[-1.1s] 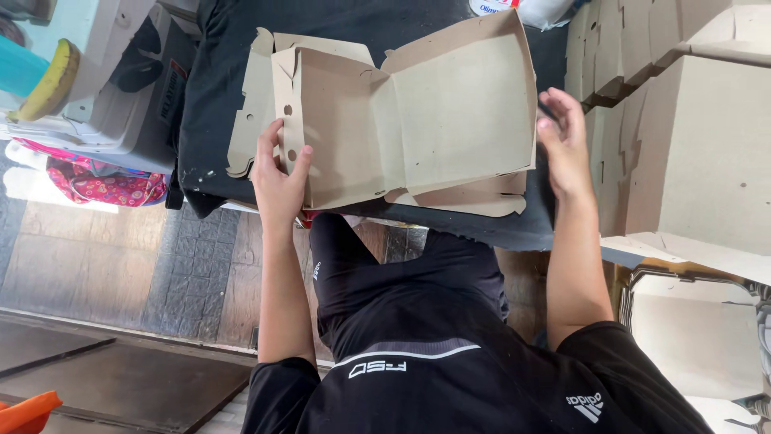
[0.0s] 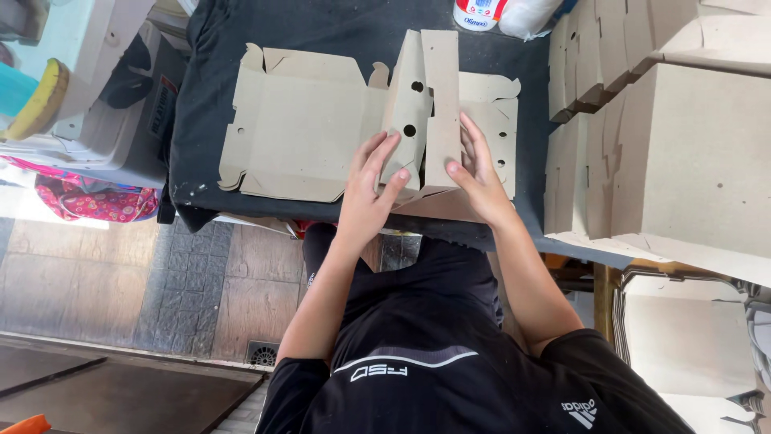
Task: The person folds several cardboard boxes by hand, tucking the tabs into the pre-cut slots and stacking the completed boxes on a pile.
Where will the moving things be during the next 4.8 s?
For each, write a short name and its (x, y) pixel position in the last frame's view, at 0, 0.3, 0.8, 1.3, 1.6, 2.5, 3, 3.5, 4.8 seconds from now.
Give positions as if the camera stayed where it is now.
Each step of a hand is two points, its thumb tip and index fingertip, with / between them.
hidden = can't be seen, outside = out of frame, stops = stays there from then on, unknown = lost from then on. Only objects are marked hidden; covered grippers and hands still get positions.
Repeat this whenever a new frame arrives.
folded brown cardboard box: (422, 111) (419, 110) (417, 107) (411, 101) (412, 100) (409, 102) (411, 104) (649, 149) outside
left hand: (405, 169)/(398, 133) (401, 162)/(399, 130) (398, 159)/(397, 125) (403, 161)/(396, 129) (398, 156)/(398, 130) (438, 192)/(404, 144) (317, 190)/(275, 153) (513, 245)/(482, 186) (415, 185)/(449, 167)
right hand: (446, 162)/(461, 111) (442, 162)/(458, 111) (437, 163)/(449, 115) (444, 154)/(446, 115) (447, 151)/(440, 114) (449, 186)/(431, 138) (473, 236)/(500, 187) (700, 287)/outside (524, 207)/(493, 181)

